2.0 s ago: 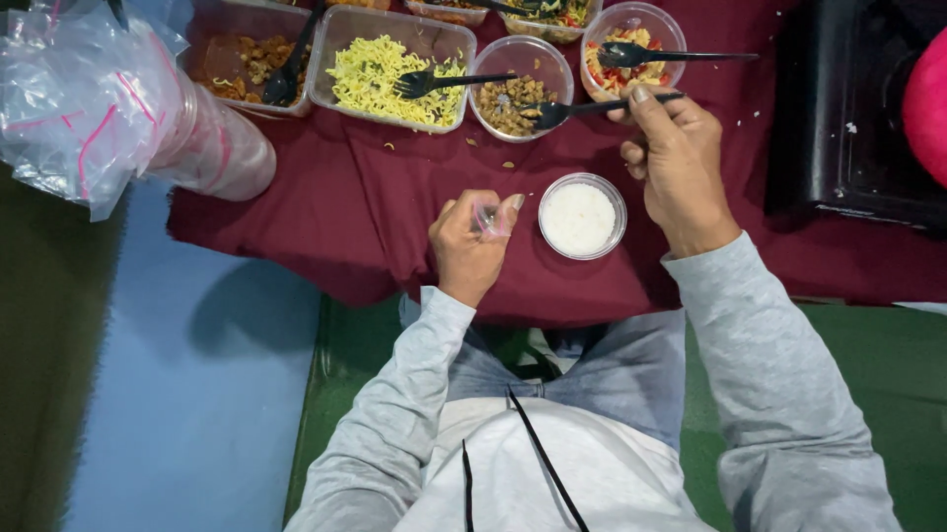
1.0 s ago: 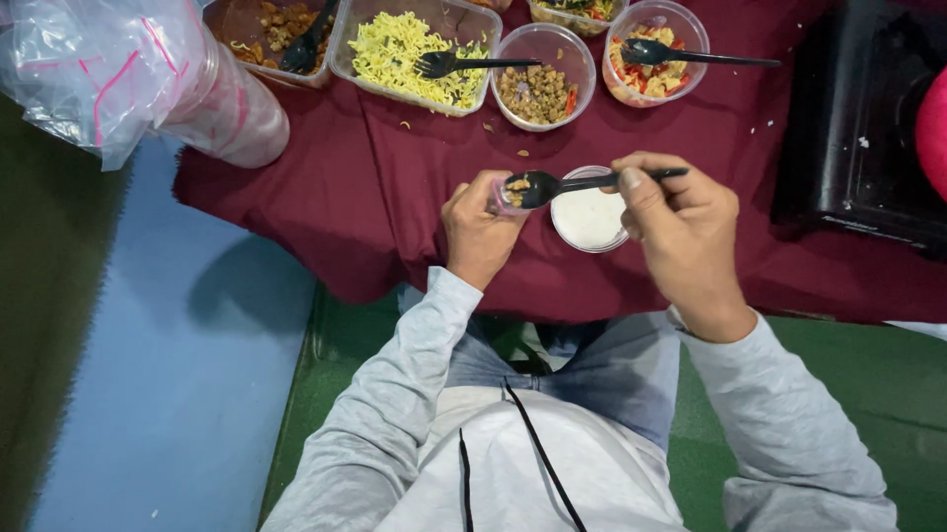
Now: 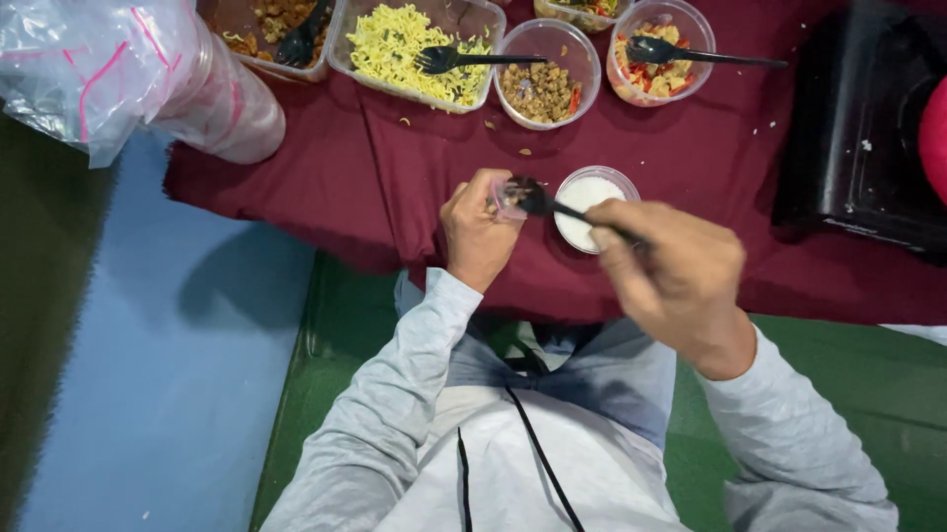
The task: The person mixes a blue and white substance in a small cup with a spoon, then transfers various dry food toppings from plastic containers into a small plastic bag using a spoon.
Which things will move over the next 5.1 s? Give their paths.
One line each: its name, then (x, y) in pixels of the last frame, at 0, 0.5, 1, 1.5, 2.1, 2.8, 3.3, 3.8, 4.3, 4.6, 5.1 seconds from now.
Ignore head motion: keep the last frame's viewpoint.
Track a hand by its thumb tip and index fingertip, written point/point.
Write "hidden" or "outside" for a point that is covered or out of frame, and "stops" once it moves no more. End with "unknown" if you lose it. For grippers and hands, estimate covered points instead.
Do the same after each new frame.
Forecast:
black plastic spoon: (577, 216) (598, 82) (583, 92) stops
small clear zip bag with pink seal: (507, 199) (497, 200) (492, 199) (496, 208) (532, 242) (515, 249) (510, 234) (518, 227) (517, 212) (512, 213) (505, 217)
left hand: (521, 192)/(514, 190) (531, 183)/(506, 194) (524, 180)/(502, 193) (529, 190)/(509, 196) (552, 217)/(544, 223) (544, 231)/(525, 229) (533, 236)/(515, 222) (506, 226)/(519, 223) (511, 219)/(510, 213) (499, 221)/(489, 212) (481, 223)/(475, 210)
right hand: (597, 223)/(592, 214) (627, 75)/(622, 67) (658, 135)/(689, 99) (542, 258)/(561, 231) (546, 265)/(556, 250) (530, 271)/(540, 263) (543, 240)/(542, 237) (565, 205)/(562, 199) (546, 181)/(550, 175) (542, 177)/(540, 179) (526, 173)/(528, 175)

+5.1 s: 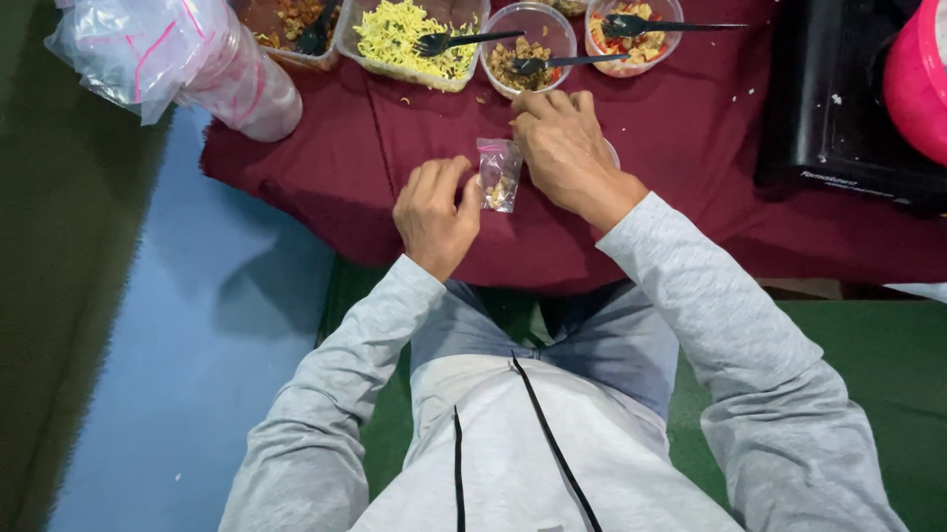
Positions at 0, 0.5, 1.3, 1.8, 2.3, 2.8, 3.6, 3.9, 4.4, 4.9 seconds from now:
left hand: (474, 177)/(468, 164) (490, 160)/(486, 139) (482, 157)/(486, 149) (478, 150)/(476, 127) (478, 147)/(480, 134) (467, 156)/(469, 137) (476, 172)/(472, 177) (464, 159)/(462, 169) (468, 160)/(469, 157) (467, 160)/(472, 146)
right hand: (517, 136)/(519, 139) (510, 144)/(517, 143) (507, 160)/(511, 153) (512, 147)/(515, 141) (452, 129)/(453, 117) (165, 17)/(174, 18) (142, 78)/(176, 87) (126, 2)/(157, 3) outside outside

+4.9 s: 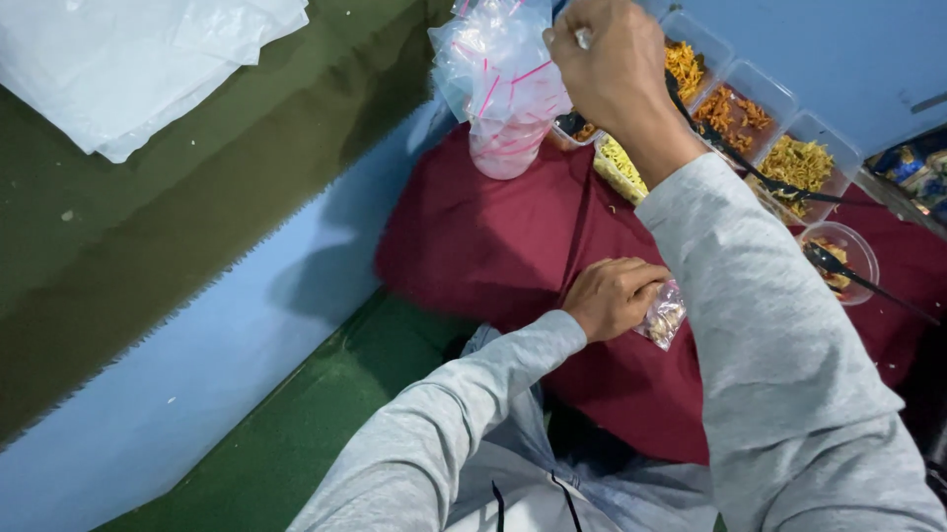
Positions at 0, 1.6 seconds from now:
right hand: (555, 37)/(563, 46) (628, 9)/(618, 28)

